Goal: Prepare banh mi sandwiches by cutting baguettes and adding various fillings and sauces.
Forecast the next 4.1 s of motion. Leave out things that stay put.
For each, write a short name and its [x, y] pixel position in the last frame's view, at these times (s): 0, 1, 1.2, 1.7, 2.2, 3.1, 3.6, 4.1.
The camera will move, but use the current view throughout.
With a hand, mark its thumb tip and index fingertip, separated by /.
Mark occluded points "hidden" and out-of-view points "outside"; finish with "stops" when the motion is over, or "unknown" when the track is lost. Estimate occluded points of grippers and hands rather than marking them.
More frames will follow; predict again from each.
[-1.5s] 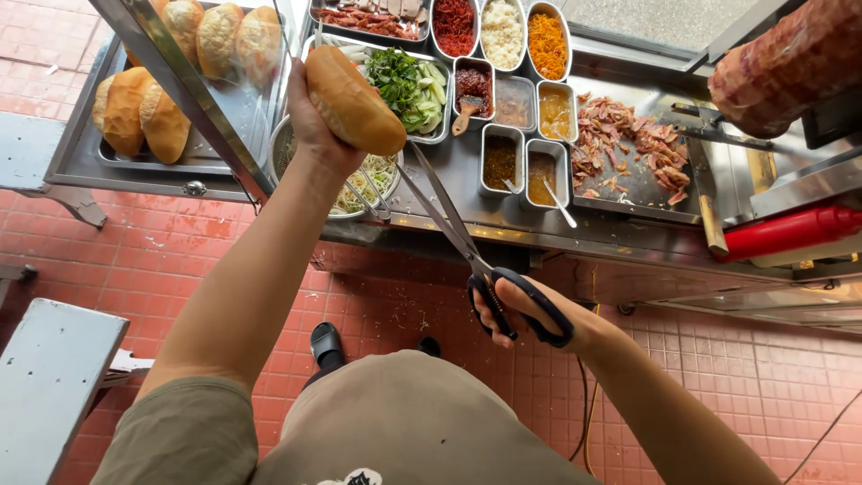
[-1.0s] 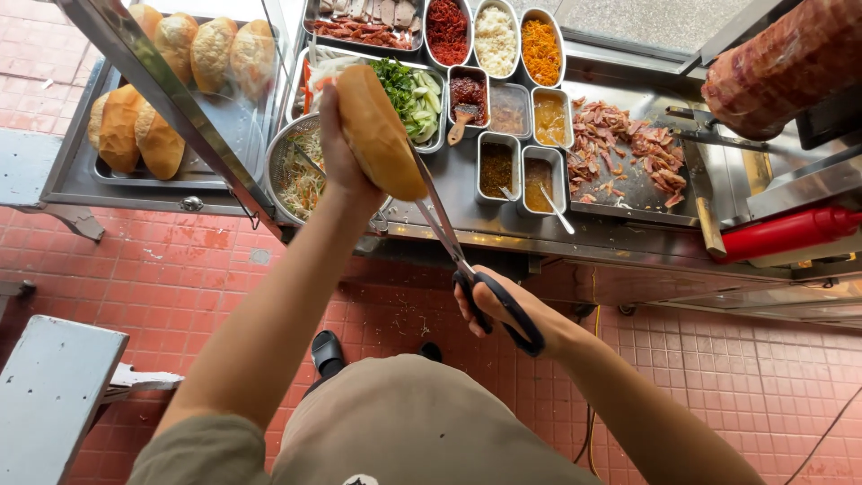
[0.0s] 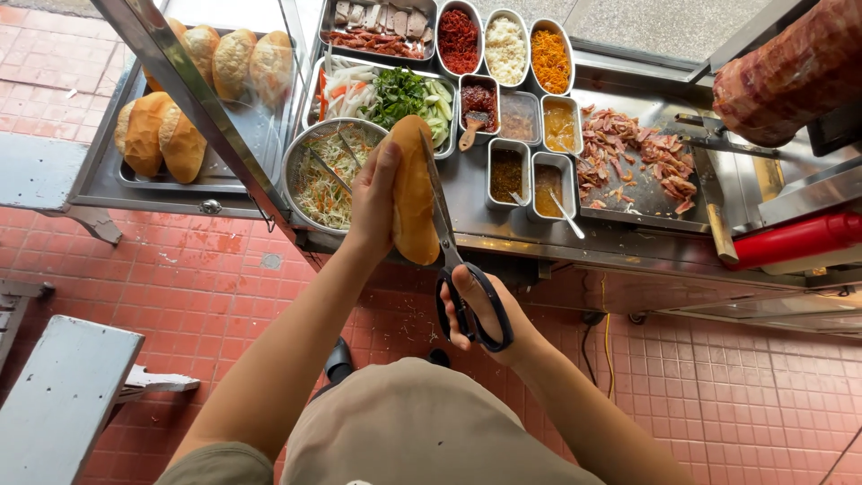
golden baguette roll: [414, 190] [393, 225] [368, 234] [272, 285] [332, 282] [416, 230] [425, 251] [412, 270]
black-handled scissors: [451, 256] [446, 270] [433, 280] [476, 247] [469, 203] stops
left hand: [387, 148]/[407, 135] [394, 212]/[385, 169] [367, 222]/[359, 194] [217, 265]/[263, 241] [315, 268]/[321, 251] [419, 248]/[390, 209] [381, 259]/[392, 218] [363, 283]/[387, 224]
right hand: [468, 271]/[446, 298] [453, 282]/[445, 314] [436, 292]/[436, 323] [457, 252]/[467, 272] [437, 233]/[447, 218] [448, 269]/[440, 208] [455, 246]/[445, 225] [450, 229]/[424, 247]

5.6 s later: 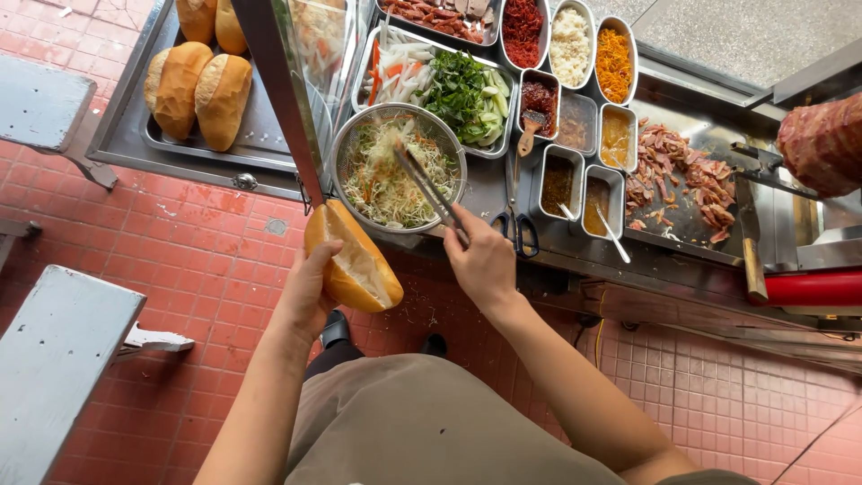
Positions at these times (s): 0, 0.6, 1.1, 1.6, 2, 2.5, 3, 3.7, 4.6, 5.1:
golden baguette roll: [352, 256] [343, 261] [340, 266] [339, 271] [337, 272] [346, 271] [379, 235] [402, 182] [413, 176] [404, 168]
metal tongs: [430, 191] [421, 168] [426, 174] [429, 160] [414, 171] [425, 182] [453, 189] [450, 205] [477, 206] [456, 199]
left hand: [336, 244]/[328, 228] [325, 247]/[322, 230] [320, 252]/[319, 234] [320, 256]/[319, 241] [316, 258]/[317, 244] [327, 257]/[330, 241] [367, 222]/[381, 219] [410, 183]/[377, 151] [403, 173]/[377, 140] [398, 165]/[370, 130]
right hand: [447, 230]/[455, 204] [428, 199]/[439, 184] [438, 205]/[443, 178] [432, 194]/[445, 177] [428, 202]/[432, 172] [436, 212]/[445, 184] [469, 226]/[468, 206] [472, 236]/[463, 214] [491, 249]/[499, 217] [478, 248]/[485, 214]

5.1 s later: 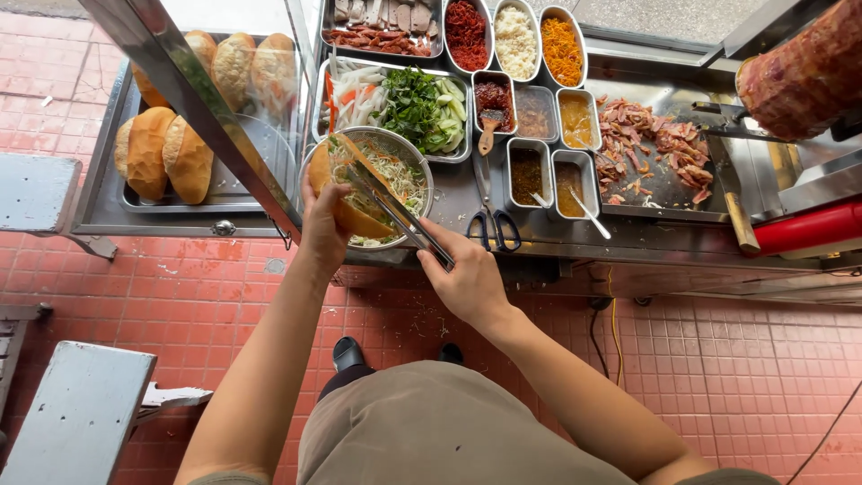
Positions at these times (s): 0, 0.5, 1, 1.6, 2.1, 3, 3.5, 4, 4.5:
golden baguette roll: [350, 190] [348, 190] [330, 202] [360, 231] [485, 222] [484, 185] stops
golden baguette roll: [187, 160] [187, 160] [187, 160] [187, 160] [187, 160] [187, 160] [191, 152] [186, 146] [159, 209]
black-handled scissors: [486, 202] [486, 202] [486, 202] [486, 202] [486, 202] [476, 223] [479, 285] [467, 284] [492, 243]
metal tongs: [399, 210] [390, 206] [391, 191] [381, 201] stops
left hand: [341, 188]/[312, 160] [335, 188]/[314, 157] [304, 181]/[315, 166] [340, 205]/[357, 196] [364, 241]/[373, 232] [206, 241]/[200, 233] [194, 162]/[197, 182] [207, 162]/[183, 166] [99, 255]/[162, 209]
right hand: [424, 253]/[426, 219] [410, 248]/[414, 213] [391, 227]/[407, 195] [343, 265]/[393, 220] [477, 228]/[495, 230] [471, 248]/[489, 229] [468, 319]/[483, 321] [463, 322]/[472, 317] [483, 275]/[487, 263]

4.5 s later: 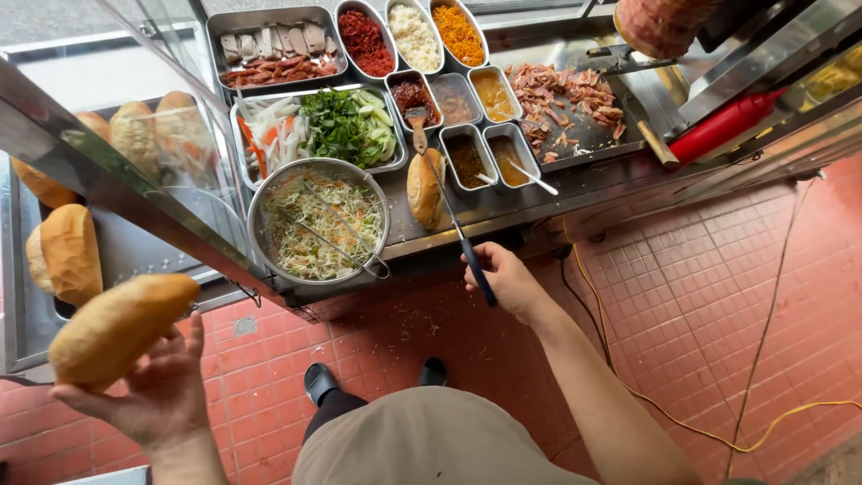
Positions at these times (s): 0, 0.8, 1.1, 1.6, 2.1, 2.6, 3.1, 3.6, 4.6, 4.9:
golden baguette roll: [121, 330] [520, 196] [468, 166] [410, 132] [450, 190] [452, 176] [472, 195] [453, 230] [376, 287] [430, 255]
black-handled scissors: [463, 240] [680, 270] [609, 280] [551, 304] [519, 291] [522, 275] [522, 261] [506, 267] [416, 210] [419, 199]
left hand: [69, 402]/[119, 327] [467, 168]/[493, 175] [421, 123]/[458, 129] [358, 94]/[399, 96] [390, 156]/[427, 152] [407, 144]/[425, 140] [455, 171]/[448, 149] [442, 215]/[434, 179] [348, 283]/[351, 271] [413, 255]/[392, 233]
right hand: [466, 272]/[464, 260] [584, 307]/[579, 301] [558, 303]/[538, 305] [533, 318]/[502, 333] [498, 307]/[476, 307] [511, 286]/[486, 309] [523, 269]/[491, 301] [509, 275]/[492, 312] [417, 232]/[416, 224] [416, 302]/[436, 225]

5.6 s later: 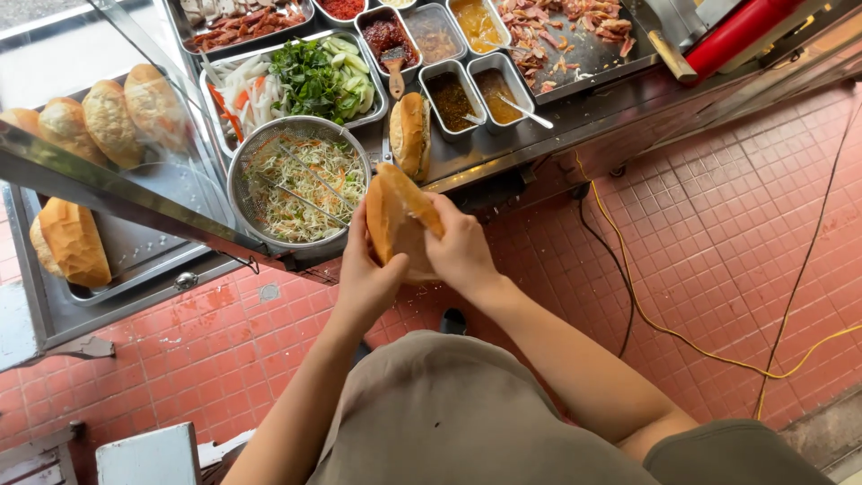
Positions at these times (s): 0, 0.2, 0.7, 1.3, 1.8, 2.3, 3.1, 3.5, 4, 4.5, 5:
golden baguette roll: [403, 222] [407, 236] [387, 246] [295, 269] [298, 265] [295, 261] [294, 279] [296, 274] [295, 280] [309, 260] [304, 213]
metal tongs: [318, 197] [318, 197] [318, 197] [302, 198] [331, 159] [318, 152] [316, 181] [328, 186] [325, 197] [338, 205] [329, 185]
left hand: [401, 253]/[369, 193] [356, 262]/[354, 203] [344, 265]/[352, 224] [263, 272]/[256, 254] [273, 260]/[268, 250] [271, 254]/[270, 241] [270, 272]/[267, 261] [273, 267]/[270, 256] [271, 272]/[269, 258] [283, 253]/[308, 243] [299, 198]/[262, 195]
right hand: [424, 226]/[422, 190] [438, 213]/[423, 208] [428, 202]/[397, 223] [323, 230]/[338, 189] [371, 186]/[375, 149] [366, 185]/[361, 160] [354, 206]/[351, 180] [364, 218]/[374, 188] [360, 224]/[361, 196] [369, 227]/[365, 202] [368, 208]/[359, 192]

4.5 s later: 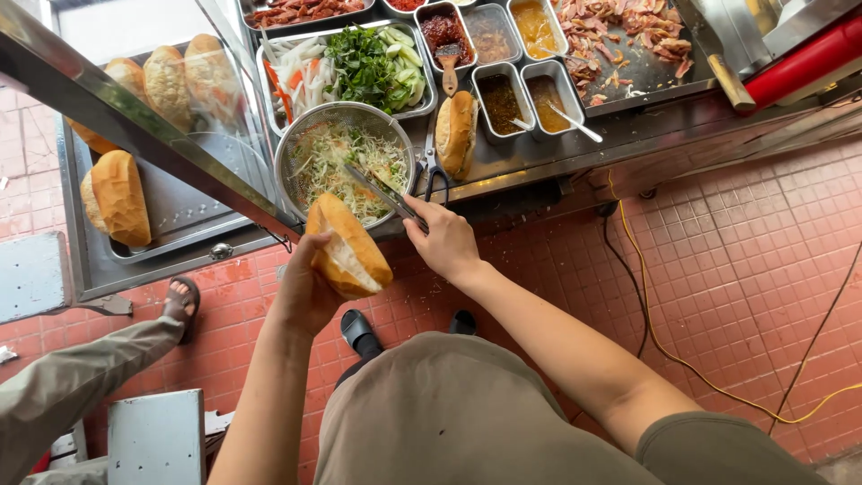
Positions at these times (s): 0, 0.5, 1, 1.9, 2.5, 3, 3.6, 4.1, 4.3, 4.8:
golden baguette roll: [455, 133] [455, 133] [455, 133] [455, 133] [455, 133] [455, 133] [450, 142] [690, 248] [856, 289] outside
golden baguette roll: [347, 245] [344, 197] [363, 171] [347, 188] [336, 220] [290, 246] [305, 233] [558, 249] [690, 272] outside
metal tongs: [388, 195] [385, 176] [411, 185] [394, 202] [386, 173] [356, 185] [356, 185] hidden hidden hidden
left hand: [326, 235]/[348, 228] [344, 181]/[305, 173] [342, 185]/[320, 149] [337, 193]/[305, 164] [303, 213]/[320, 192] [246, 245]/[305, 216] [256, 231]/[325, 213] [536, 248]/[568, 264] [668, 250]/[685, 260] outside
right hand: [409, 220]/[408, 195] [416, 202]/[406, 184] [428, 215]/[433, 187] [423, 236]/[420, 203] [408, 205]/[415, 172] [371, 174]/[382, 155] [446, 154]/[467, 157] [691, 277]/[676, 263] outside/[852, 305] outside

